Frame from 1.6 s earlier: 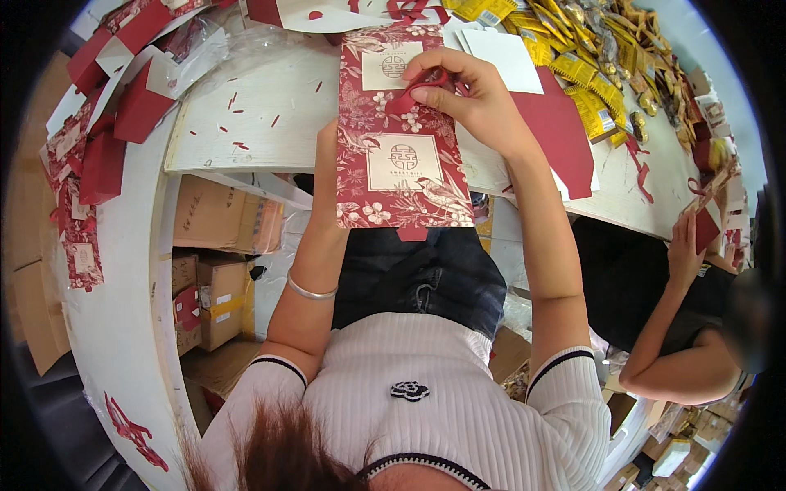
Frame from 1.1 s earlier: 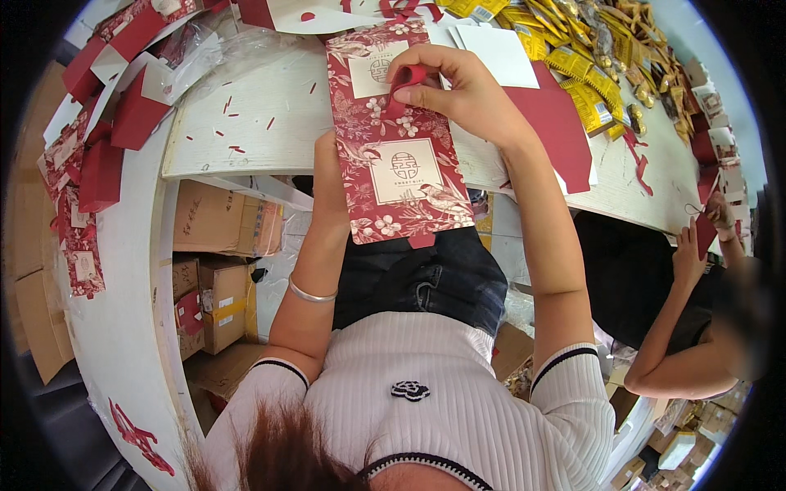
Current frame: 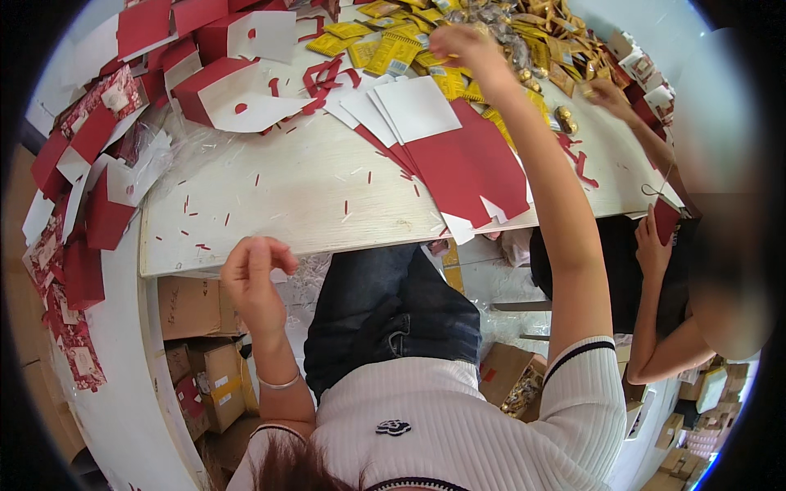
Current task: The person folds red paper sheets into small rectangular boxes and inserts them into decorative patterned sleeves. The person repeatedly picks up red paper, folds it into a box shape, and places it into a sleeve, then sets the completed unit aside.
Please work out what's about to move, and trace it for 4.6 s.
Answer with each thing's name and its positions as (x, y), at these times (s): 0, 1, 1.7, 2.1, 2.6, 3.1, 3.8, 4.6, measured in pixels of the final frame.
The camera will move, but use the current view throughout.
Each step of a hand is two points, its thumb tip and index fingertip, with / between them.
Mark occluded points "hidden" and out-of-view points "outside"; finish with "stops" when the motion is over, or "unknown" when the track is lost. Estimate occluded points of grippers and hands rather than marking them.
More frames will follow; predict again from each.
red floral paper gift box: (452, 150) (391, 186) (349, 218) (350, 217) (359, 191) (388, 194) (373, 207) (358, 212)
left hand: (256, 239)/(282, 250) (437, 215)/(312, 136) (277, 211)/(313, 176) (286, 199)/(308, 174) (364, 232)/(226, 111) (336, 226)/(282, 131) (320, 243)/(329, 217) (326, 221)/(279, 173)
right hand: (446, 36)/(441, 43) (318, 85)/(365, 128) (395, 242)/(378, 153) (427, 206)/(414, 162) (403, 256)/(415, 114) (409, 202)/(434, 127) (406, 193)/(408, 160) (398, 215)/(388, 175)

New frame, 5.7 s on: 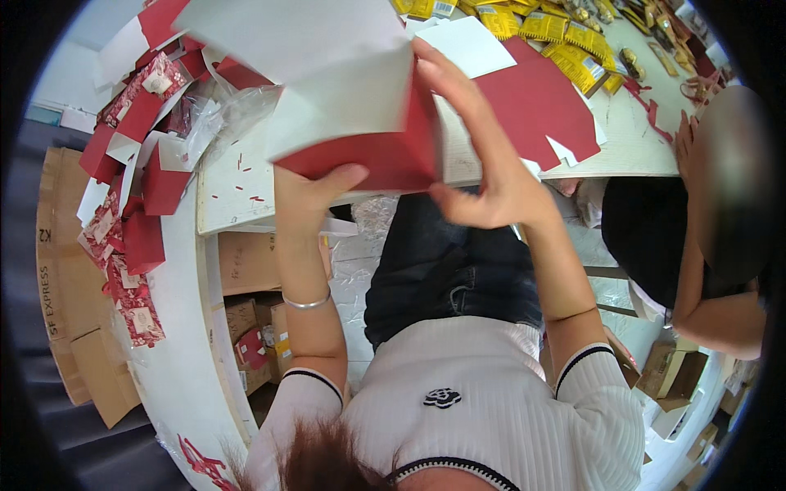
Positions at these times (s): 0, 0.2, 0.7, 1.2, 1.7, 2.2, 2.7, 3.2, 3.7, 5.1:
red floral paper gift box: (350, 110) (406, 130) (421, 76) (422, 179) (403, 176) (382, 165) (377, 157) (358, 151) stops
red ribbon handle: hidden hidden hidden hidden hidden hidden hidden outside (409, 169) (453, 214)
left hand: (373, 168)/(304, 98) (440, 187)/(339, 123) (452, 170)/(375, 110) (395, 179)/(363, 172) (390, 217)/(402, 200) (398, 216)/(408, 195) (307, 176)/(353, 164) (307, 192)/(331, 174) (376, 152)/(378, 136) (434, 198)/(429, 166)
right hand: (442, 184)/(415, 66) (448, 191)/(439, 183) (427, 156)/(425, 144) (542, 154)/(466, 159) (451, 222)/(453, 203) (425, 246)/(424, 195) (406, 22)/(412, 9) outside (445, 211)/(439, 193) (459, 216)/(440, 180)

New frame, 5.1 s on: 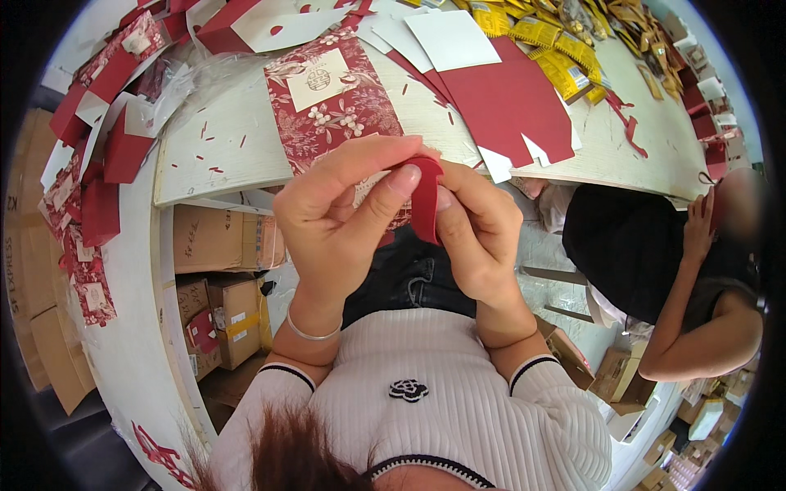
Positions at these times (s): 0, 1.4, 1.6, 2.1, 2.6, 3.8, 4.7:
red floral paper gift box: (334, 113) (329, 136) (333, 140) (336, 140) (346, 140) (353, 146) hidden
red ribbon handle: (425, 196) (347, 117) (356, 121) (361, 130) (371, 116) (369, 111) hidden
left hand: (407, 178)/(406, 142) (341, 171)/(348, 149) (361, 173)/(358, 141) (353, 166)/(361, 140) (340, 144)/(362, 131) (349, 162)/(362, 146) (381, 209)/(396, 211)
right hand: (431, 199)/(414, 160) (358, 115)/(349, 105) (366, 117)/(359, 110) (374, 119)/(363, 113) (380, 124)/(365, 105) (366, 115)/(371, 107) (482, 9)/(486, 3)

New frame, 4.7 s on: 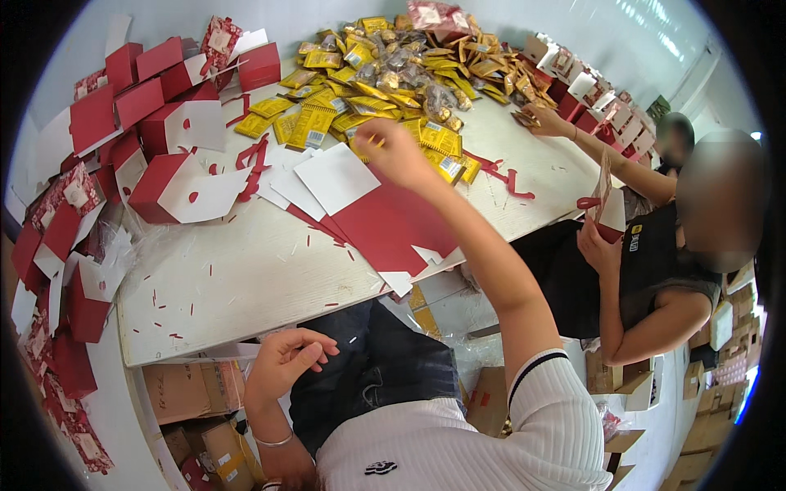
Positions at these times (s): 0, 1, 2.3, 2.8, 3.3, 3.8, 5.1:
red floral paper gift box: (375, 215) (363, 228) (294, 258) (256, 270) (270, 286) (286, 273) (273, 272)
left hand: (319, 345)/(331, 343) (352, 318)/(347, 292) (354, 282)/(251, 236) (241, 297)/(242, 257) (286, 357)/(170, 234) (248, 299)/(201, 227) (258, 287)/(220, 246)
right hand: (355, 140)/(358, 131) (354, 229)/(365, 202) (245, 171)/(268, 176) (362, 236)/(302, 226) (322, 315)/(294, 195) (311, 249)/(314, 170) (306, 260)/(282, 234)

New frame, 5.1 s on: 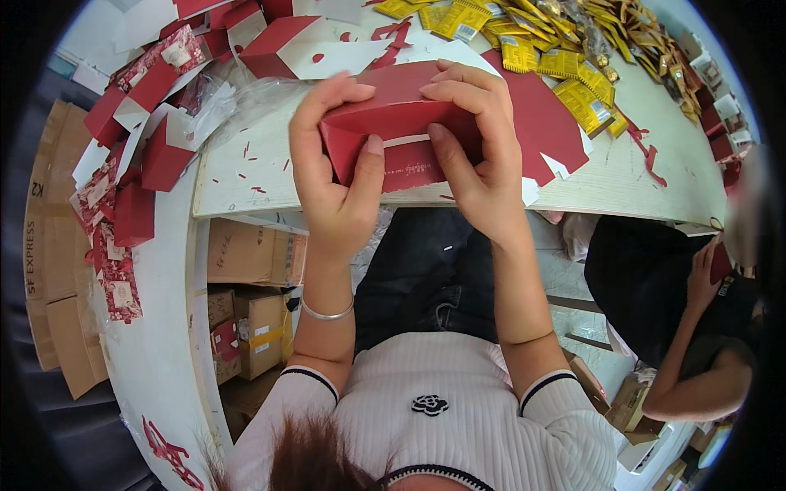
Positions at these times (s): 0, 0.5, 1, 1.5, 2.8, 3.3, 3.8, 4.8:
red floral paper gift box: (405, 126) (426, 129) (374, 176) (384, 165) (416, 131) stops
red ribbon handle: hidden hidden hidden hidden (410, 194) (451, 211) (454, 207) (469, 248)
left hand: (377, 145)/(347, 84) (412, 217)/(405, 200) (328, 183)/(337, 150) (379, 213)/(364, 173) (378, 152)/(402, 141) (412, 169)/(408, 152) (349, 194)/(365, 167) (458, 227)/(464, 228)
right hand: (442, 133)/(429, 88) (466, 129)/(462, 79) (469, 187)/(416, 183) (414, 239)/(378, 173) (483, 253)/(476, 241) (522, 271)/(520, 245) (583, 215)/(560, 211) (487, 234)/(485, 228)

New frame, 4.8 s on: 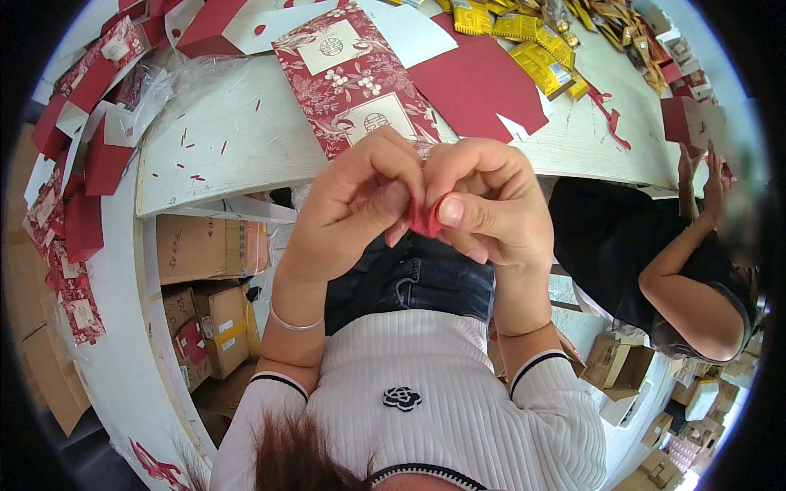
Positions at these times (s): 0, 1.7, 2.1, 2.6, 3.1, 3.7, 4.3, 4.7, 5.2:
red floral paper gift box: (352, 88) (346, 100) (340, 113) (347, 127) (341, 139) (350, 143) (356, 141) (303, 180) hidden
red ribbon handle: (425, 218) (367, 70) (365, 92) (369, 107) (362, 111) (382, 110) (358, 96) (289, 78) hidden
left hand: (411, 195)/(417, 196) (331, 130)/(338, 143) (351, 135)/(356, 123) (317, 139)/(342, 120) (346, 140)/(354, 127) (332, 143)/(355, 128) (328, 160)/(341, 150) (232, 181)/(194, 115) (299, 160)/(300, 133)
right hand: (445, 201)/(442, 194) (380, 74)/(374, 60) (377, 93)/(364, 80) (380, 108)/(373, 95) (362, 124)/(343, 98) (385, 106)/(360, 98) (358, 95)/(347, 70) (289, 74)/(281, 69) (451, 46)/(456, 44)

